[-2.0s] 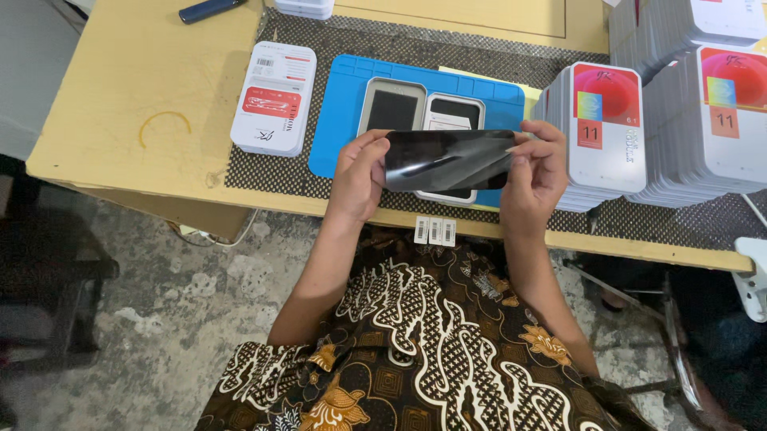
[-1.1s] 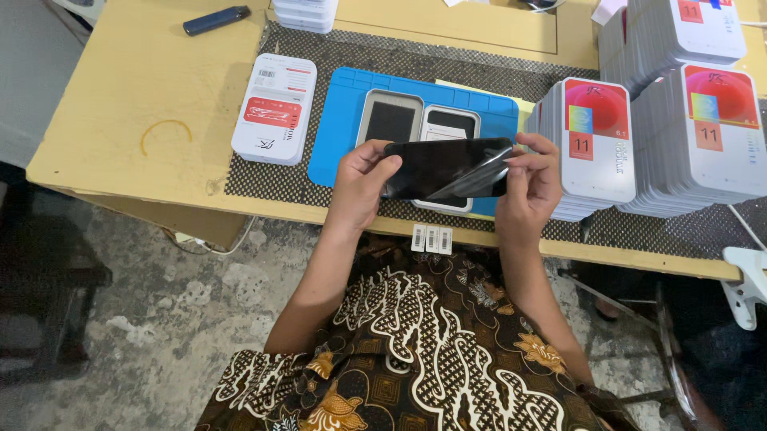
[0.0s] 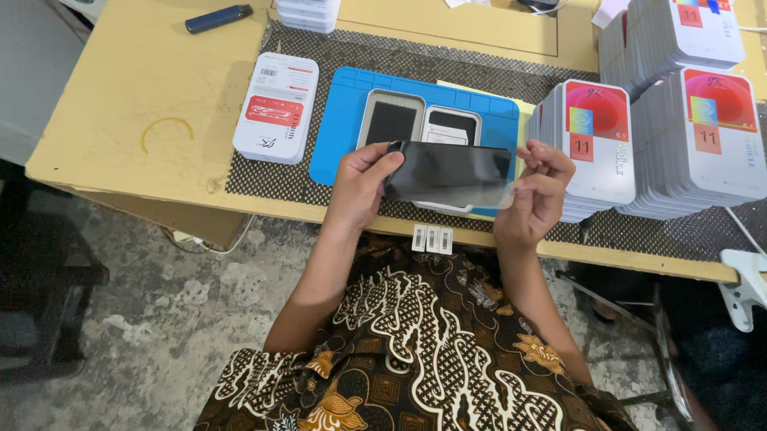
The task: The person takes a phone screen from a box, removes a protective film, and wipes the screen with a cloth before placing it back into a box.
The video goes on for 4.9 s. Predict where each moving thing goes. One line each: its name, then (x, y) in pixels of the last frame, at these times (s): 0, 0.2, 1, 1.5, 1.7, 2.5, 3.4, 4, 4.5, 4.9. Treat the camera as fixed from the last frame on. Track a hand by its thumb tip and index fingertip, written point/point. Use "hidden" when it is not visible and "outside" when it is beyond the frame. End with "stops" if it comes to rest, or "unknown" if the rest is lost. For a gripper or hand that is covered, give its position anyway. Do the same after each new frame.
black phone screen: (448, 172) (449, 172) (450, 173) (449, 174) (450, 176) (428, 114) (454, 136) (465, 151) stops
left hand: (400, 156)/(401, 149) (401, 155)/(404, 147) (397, 157)/(401, 152) (399, 156)/(402, 149) (396, 156)/(400, 151) (406, 164)/(386, 144) (416, 186)/(398, 155) (422, 188)/(420, 153) (418, 186)/(424, 155) (417, 183)/(420, 151)
right hand: (524, 182)/(517, 188) (523, 186)/(517, 191) (530, 182)/(522, 189) (525, 193)/(519, 195) (525, 194)/(520, 196) (448, 206)/(444, 181) (517, 161)/(538, 117) (519, 158)/(508, 153) (486, 150)/(499, 150) (469, 165)/(499, 151)

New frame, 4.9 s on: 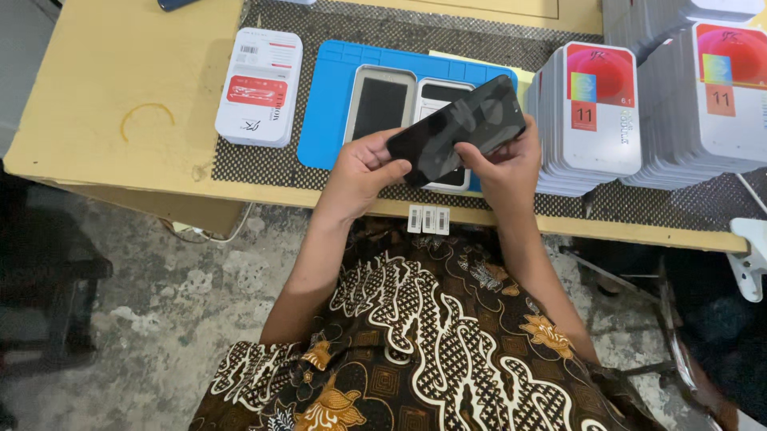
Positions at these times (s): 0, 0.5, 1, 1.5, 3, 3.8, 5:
black phone screen: (455, 131) (456, 128) (456, 130) (452, 132) (438, 116) (434, 112) (475, 104)
left hand: (408, 165)/(410, 131) (409, 163)/(410, 129) (412, 165)/(414, 132) (404, 161)/(406, 128) (404, 148)/(401, 123) (403, 143)/(400, 117) (462, 163)/(453, 107)
right hand: (462, 143)/(494, 127) (462, 147)/(497, 118) (443, 157)/(498, 110) (527, 121)/(526, 103) (502, 87)/(513, 92) (413, 182)/(403, 137) (468, 138)/(469, 119)

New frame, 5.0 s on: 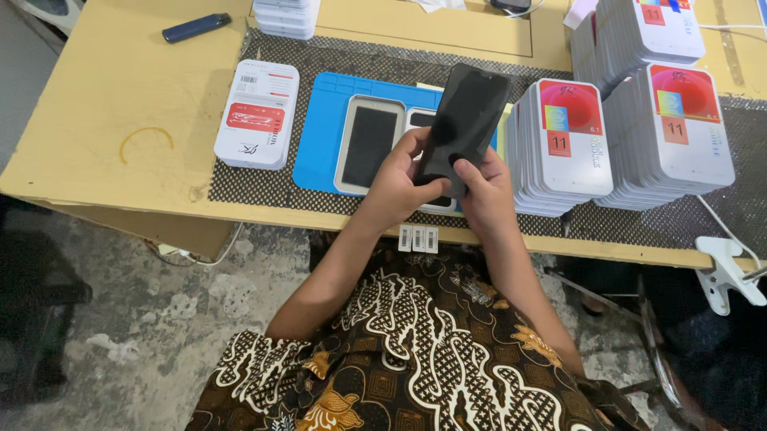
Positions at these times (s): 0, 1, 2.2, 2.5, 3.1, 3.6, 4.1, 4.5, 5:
black phone screen: (461, 129) (460, 146) (468, 168) (473, 162) (449, 147) (456, 162) (458, 163) (462, 169) (465, 175)
left hand: (451, 183)/(441, 132) (447, 193)/(443, 148) (470, 110)/(490, 96) (434, 107)/(456, 87) (432, 158)/(448, 126) (433, 181)/(450, 153) (430, 184)/(446, 158) (439, 197)/(455, 168) (447, 204)/(467, 177)
right hand: (455, 161)/(456, 144) (499, 108)/(488, 92) (469, 189)/(467, 167) (475, 183)/(473, 173) (475, 185)/(489, 146) (473, 186)/(500, 142) (479, 187)/(502, 146) (492, 187)/(512, 148) (498, 187)/(519, 150)

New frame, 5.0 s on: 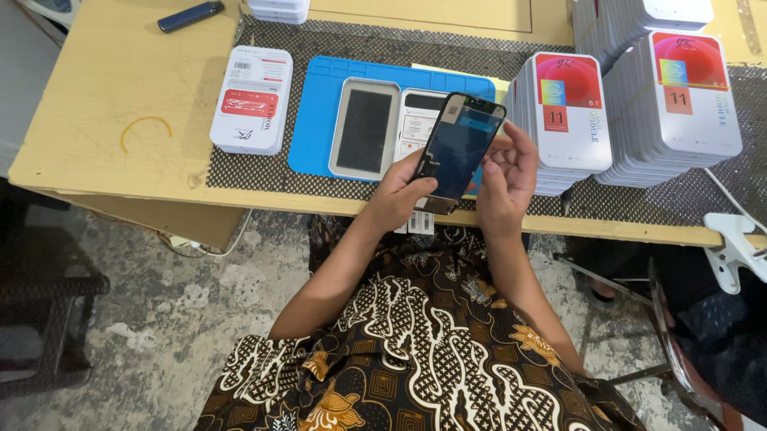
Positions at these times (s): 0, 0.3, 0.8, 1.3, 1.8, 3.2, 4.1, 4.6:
black phone screen: (457, 152) (457, 154) (467, 162) (472, 168) (459, 156) (407, 137) (429, 147) (426, 144)
white barcode sticker: (428, 223) (428, 223) (428, 223) (428, 223) (428, 223) (428, 223) (427, 140) (428, 137)
left hand: (439, 182)/(459, 154) (438, 180)/(458, 157) (445, 189)/(465, 180) (446, 191)/(469, 183) (438, 177)/(458, 158) (413, 165)/(414, 136) (424, 180)/(427, 159) (429, 175)/(433, 152)
right hand: (492, 163)/(512, 125) (491, 162)/(509, 128) (503, 156)/(519, 141) (516, 153)/(524, 154) (487, 160)/(495, 169) (455, 252)/(440, 232) (424, 142)/(436, 136) (428, 137)/(451, 111)

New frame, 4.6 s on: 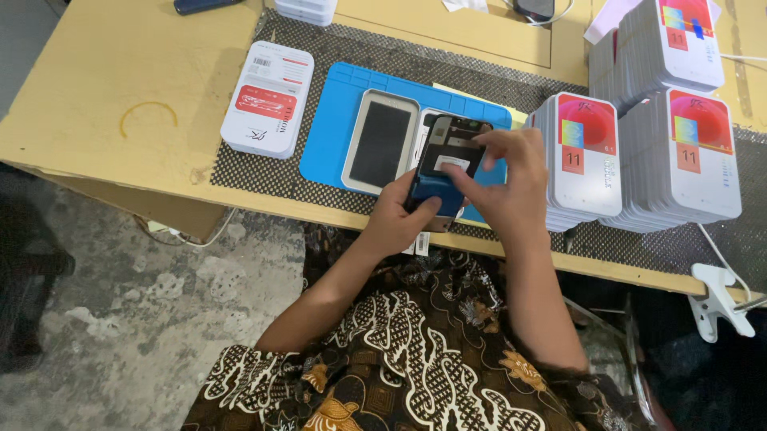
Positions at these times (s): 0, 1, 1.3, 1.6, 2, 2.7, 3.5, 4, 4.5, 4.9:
black phone screen: (447, 171) (454, 190) (455, 191) (451, 190) (453, 181) (455, 182) stops
white barcode sticker: (452, 165) (459, 184) (459, 184) (455, 183) (456, 174) (460, 174) stops
pen with black grip: (568, 241) (572, 238) (574, 240) (618, 259) (600, 273) (537, 230) stops
left hand: (446, 202)/(453, 179) (463, 214)/(470, 199) (457, 217)/(470, 196) (445, 212)/(457, 186) (450, 208)/(463, 177) (442, 206)/(457, 189) (450, 207)/(463, 203) stops
right hand: (451, 164)/(479, 144) (557, 252)/(574, 252) (567, 251)/(590, 239) (626, 313)/(626, 299) (499, 290)/(501, 283) (476, 190)/(488, 195) (470, 186)/(484, 195) stops

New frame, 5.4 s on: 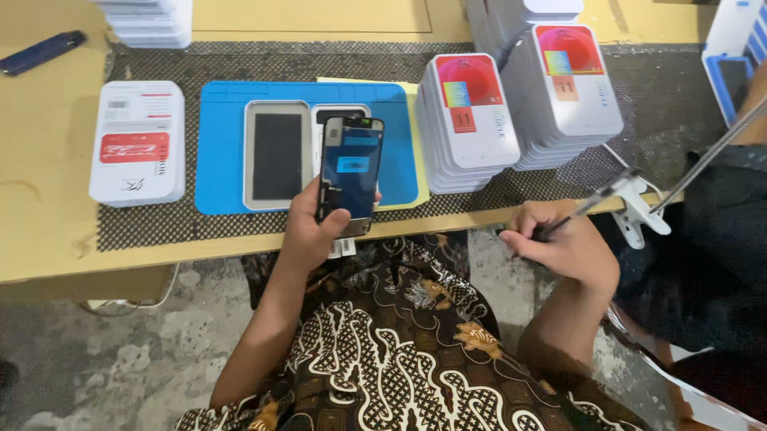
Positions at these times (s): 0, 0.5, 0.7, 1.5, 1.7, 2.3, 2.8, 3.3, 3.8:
black phone screen: (350, 176) (346, 171) (344, 170) (323, 134) (345, 127) (336, 149) (336, 153) (340, 155) hidden
foam-lined box lid with red and white print: (277, 156) (277, 156) (277, 156) (277, 156) (277, 156) (277, 156) (268, 150) (270, 140) (332, 148)
pen with black grip: (579, 208) (504, 186) (489, 201) stops
left hand: (355, 207)/(365, 182) (356, 199)/(367, 176) (348, 193)/(359, 169) (323, 171)/(335, 123) (315, 150)/(320, 112) (313, 173)/(321, 144) (283, 168)/(260, 146) (278, 174)/(248, 127) (341, 197)/(335, 156)
right hand: (501, 235)/(526, 248) (502, 201)/(512, 192) (492, 186)/(511, 170) (340, 202)/(343, 145) (361, 183)/(358, 133) (366, 180)/(355, 129) (369, 183)/(348, 161) (337, 214)/(334, 170) (351, 204)/(368, 127)

